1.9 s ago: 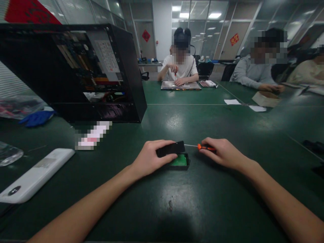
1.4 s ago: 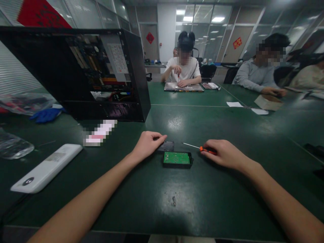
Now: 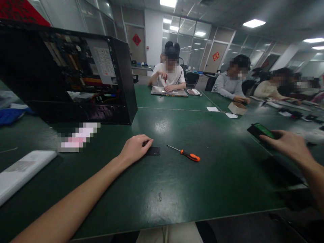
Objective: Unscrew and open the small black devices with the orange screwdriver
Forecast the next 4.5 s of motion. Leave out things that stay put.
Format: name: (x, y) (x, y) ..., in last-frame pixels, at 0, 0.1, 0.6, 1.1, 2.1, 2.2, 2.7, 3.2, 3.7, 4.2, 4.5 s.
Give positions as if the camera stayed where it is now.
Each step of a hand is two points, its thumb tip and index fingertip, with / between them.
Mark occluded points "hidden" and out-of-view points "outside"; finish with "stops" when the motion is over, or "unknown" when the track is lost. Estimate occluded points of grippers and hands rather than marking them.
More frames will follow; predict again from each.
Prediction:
flat black device cover: (151, 151) (151, 151) (150, 152) (150, 154) (184, 134) (206, 129) (258, 142) (258, 143) (257, 144) stops
black device with green circuit board: (263, 134) (264, 136) (261, 142) (258, 148) stops
left hand: (153, 141)/(152, 145) (153, 142)/(152, 145) (150, 159)/(150, 147) (146, 158)/(149, 152) (158, 152)/(165, 140) (158, 152)/(166, 141) (160, 157)/(169, 149) (160, 157)/(168, 150) (159, 157)/(167, 152) stops

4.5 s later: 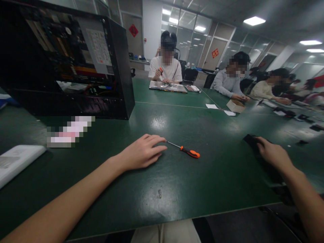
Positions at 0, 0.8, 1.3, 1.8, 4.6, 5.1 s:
orange and black screwdriver: (184, 149) (184, 149) (184, 149) (184, 149) (184, 149) (178, 142)
small closed black device: hidden (280, 166) (253, 147) (162, 155) (165, 158) (165, 154)
left hand: (159, 153)/(166, 150) (160, 154)/(167, 148) (162, 155)/(170, 146) (163, 156)/(168, 144) (166, 159)/(171, 144) (166, 159)/(170, 139)
right hand: (257, 143)/(255, 139) (278, 162)/(280, 155) (258, 155)/(257, 142) (167, 160)/(161, 149) (187, 142)/(184, 133) (183, 143)/(181, 142)

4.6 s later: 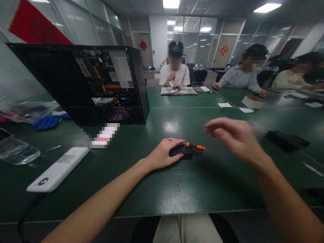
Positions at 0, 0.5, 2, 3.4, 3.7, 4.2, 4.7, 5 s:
orange and black screwdriver: (190, 145) (192, 140) (200, 135) (182, 130) stops
left hand: (182, 156)/(186, 142) (182, 156)/(184, 138) (183, 155)/(184, 146) (182, 155)/(183, 145) (183, 156)/(183, 146) (183, 156)/(183, 146) (182, 156)/(182, 145) (177, 156)/(178, 146)
right hand: (201, 138)/(197, 130) (196, 140)/(195, 140) (203, 127)/(206, 132) (179, 127)/(177, 128) (180, 129)/(175, 129) (179, 125)/(180, 129) (183, 128)/(177, 131) (179, 127)/(179, 131)

